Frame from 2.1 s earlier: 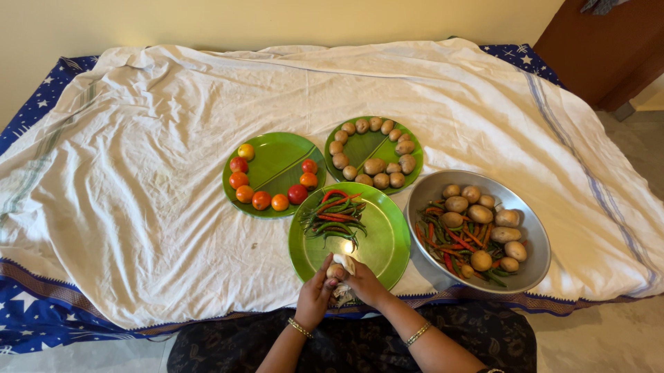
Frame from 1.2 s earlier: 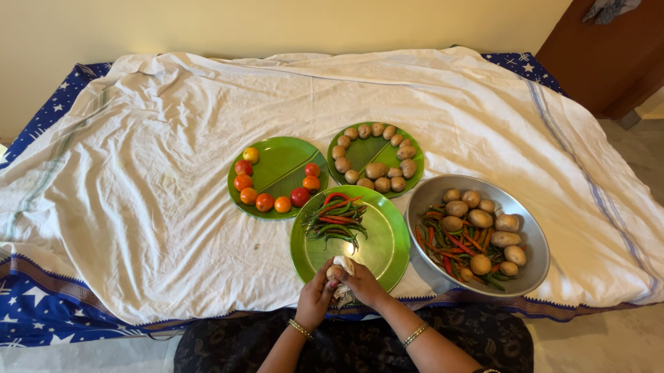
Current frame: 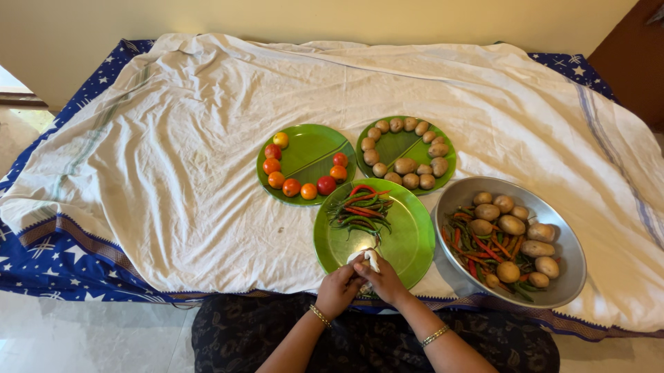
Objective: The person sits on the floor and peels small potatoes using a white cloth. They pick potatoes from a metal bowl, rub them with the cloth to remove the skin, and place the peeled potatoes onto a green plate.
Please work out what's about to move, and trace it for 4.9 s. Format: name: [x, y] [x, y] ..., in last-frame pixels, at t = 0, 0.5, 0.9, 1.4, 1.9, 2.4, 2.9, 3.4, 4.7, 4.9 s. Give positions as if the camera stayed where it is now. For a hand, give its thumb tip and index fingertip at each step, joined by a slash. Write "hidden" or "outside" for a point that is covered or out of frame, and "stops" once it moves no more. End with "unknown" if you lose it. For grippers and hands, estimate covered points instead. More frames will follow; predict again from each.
small oval brown potato: [361, 265] [358, 268] [350, 270] [356, 269] [357, 268] [361, 273] [355, 266] [357, 265] [342, 257] [349, 239]
small white cloth: [369, 259] [370, 266] [360, 268] [366, 273] [364, 260] [370, 267] [364, 261] [368, 272] [394, 242] [394, 242]
left hand: [363, 279]/[362, 255] [362, 270]/[357, 250] [344, 255]/[353, 251] [347, 262]/[354, 253] [355, 277]/[353, 250] [366, 291]/[357, 255] [360, 284]/[355, 247] [363, 279]/[354, 252] [350, 263]/[343, 246] [362, 244]/[351, 228]
right hand: [359, 266]/[356, 262] [365, 256]/[361, 260] [345, 278]/[347, 260] [361, 256]/[353, 265] [357, 263]/[353, 258] [364, 254]/[358, 265] [357, 270]/[352, 258] [363, 255]/[357, 268] [399, 232]/[393, 230] [402, 231]/[395, 229]

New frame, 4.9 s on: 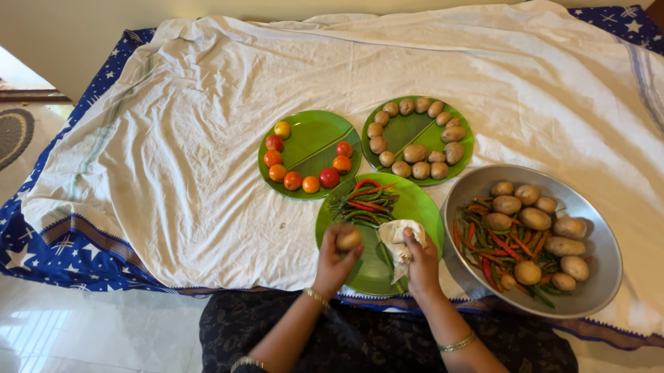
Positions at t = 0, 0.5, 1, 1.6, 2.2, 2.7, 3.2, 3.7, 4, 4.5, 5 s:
small oval brown potato: [349, 239] [401, 139] [403, 153] [404, 146] stops
small brown potato: [498, 222] [498, 222] [498, 222] [518, 204] [499, 214] [339, 281] [353, 321] [362, 314] [356, 304] [342, 304] [372, 308]
small white cloth: [399, 241] [404, 243] [404, 241] [405, 271] [391, 289] [367, 270] [359, 331] [368, 320] [364, 311] [354, 310] [385, 301]
left hand: [363, 245]/[351, 228] [411, 140]/[392, 135] [407, 142]/[391, 137] [512, 219]/[511, 215] [493, 224]/[490, 200] [330, 279]/[347, 287] [349, 302]/[361, 308] [351, 303]/[365, 307] [343, 298]/[357, 304] [342, 314]/[341, 294] [365, 329]/[364, 301]
right hand: [408, 231]/[402, 227] [410, 234]/[402, 231] [411, 233]/[402, 229] [402, 244]/[398, 232] [386, 260]/[385, 254] [374, 276]/[379, 257] [349, 336]/[351, 309] [361, 319]/[361, 301] [359, 306]/[357, 298] [343, 312]/[347, 292] [383, 290]/[370, 290]

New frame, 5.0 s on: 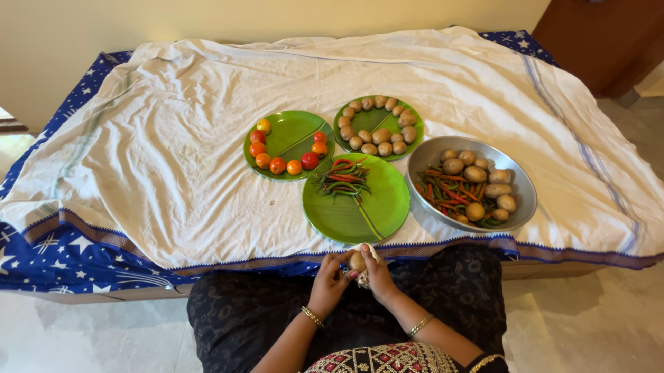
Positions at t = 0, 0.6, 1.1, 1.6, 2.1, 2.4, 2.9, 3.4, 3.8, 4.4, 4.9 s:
small brown potato: [357, 261] [369, 249] [364, 247] [365, 244] [371, 249] [369, 254] [364, 256] [359, 223] stops
small white cloth: [367, 258] [373, 242] [369, 247] [375, 254] [379, 249] [382, 251] [372, 250] [373, 226] [362, 229] [373, 232] [364, 229]
left hand: [354, 274]/[351, 251] [371, 266]/[366, 237] [371, 263]/[361, 239] [369, 260]/[362, 237] [369, 264]/[370, 237] [374, 270]/[368, 242] [365, 271]/[362, 242] [363, 238]/[353, 214] [350, 241]/[350, 218] [363, 244]/[352, 218] [355, 245]/[351, 216]
right hand: [365, 246]/[354, 253] [370, 248]/[362, 232] [376, 240]/[362, 242] [377, 247]/[365, 243] [380, 249]/[368, 242] [382, 249]/[371, 244] [366, 256]/[362, 241] [369, 224]/[364, 220] [346, 238]/[357, 211] [369, 225]/[365, 225] [355, 232]/[353, 220]

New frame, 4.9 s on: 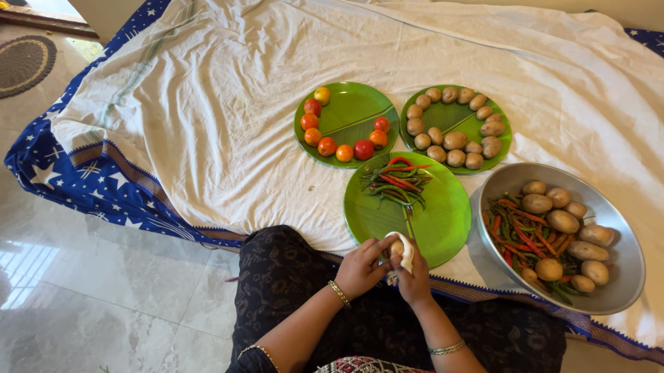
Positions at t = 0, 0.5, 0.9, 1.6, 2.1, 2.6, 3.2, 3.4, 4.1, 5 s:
small brown potato: [396, 250] [387, 248] [398, 251] [391, 250] [384, 254] [385, 250] [386, 245] [388, 246] [382, 244] [390, 243]
left hand: [390, 268]/[394, 235] [386, 261]/[384, 225] [384, 263]/[395, 238] [387, 265]/[390, 233] [387, 269]/[385, 237] [390, 266]/[384, 233] [381, 264]/[385, 236] [388, 264]/[384, 233] [380, 259]/[376, 229] [389, 261]/[385, 229]

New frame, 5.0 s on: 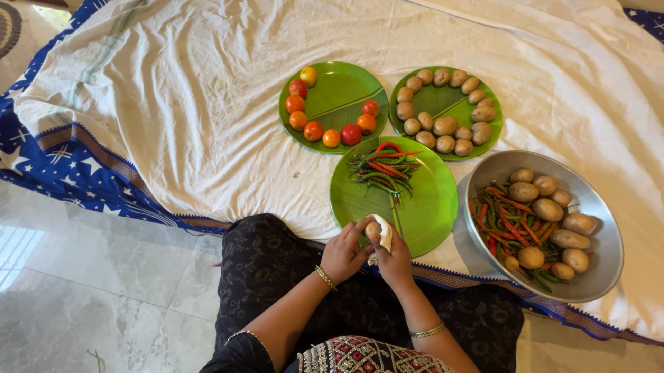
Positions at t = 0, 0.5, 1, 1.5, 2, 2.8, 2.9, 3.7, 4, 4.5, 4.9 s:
small brown potato: [373, 231] [367, 227] [366, 226] [364, 229] [363, 230] [390, 251] [398, 251] [394, 238] [392, 232] [391, 232] [388, 236]
small white cloth: [384, 233] [380, 236] [380, 233] [379, 234] [379, 235] [400, 246] [406, 243] [405, 227] [403, 228] [398, 236] [397, 240]
left hand: [373, 250]/[369, 217] [367, 239]/[362, 210] [364, 238]/[360, 213] [365, 241]/[359, 217] [364, 244]/[359, 217] [383, 257]/[392, 242] [389, 260]/[396, 242] [392, 254]/[395, 229] [387, 244]/[382, 223] [389, 243]/[384, 226] [394, 251]/[387, 227]
right hand: [370, 236]/[375, 220] [373, 237]/[373, 218] [370, 239]/[371, 219] [374, 240]/[371, 222] [373, 240]/[369, 224] [388, 250]/[389, 226] [399, 251]/[394, 228] [409, 229]/[399, 218] [399, 235]/[394, 216] [406, 234]/[381, 224] [407, 230]/[381, 235]

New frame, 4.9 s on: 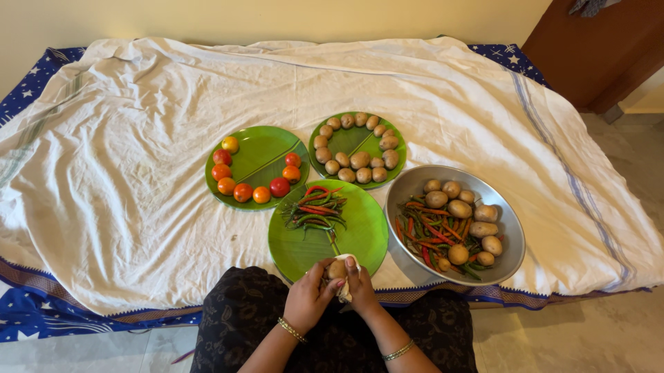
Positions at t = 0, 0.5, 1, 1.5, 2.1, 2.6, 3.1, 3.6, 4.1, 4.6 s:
small white cloth: [348, 271] [348, 269] [346, 262] [345, 262] [342, 259] [350, 263] [345, 260] [348, 265] [344, 262] [351, 266]
right hand: [352, 259]/[333, 271] [343, 260]/[335, 272] [336, 268]/[334, 253] [344, 259]/[332, 256] [336, 268]/[337, 250] [353, 255]/[340, 255] [336, 267]/[332, 252] [346, 261]/[336, 255] [336, 270]/[336, 248] [351, 256]/[340, 252]

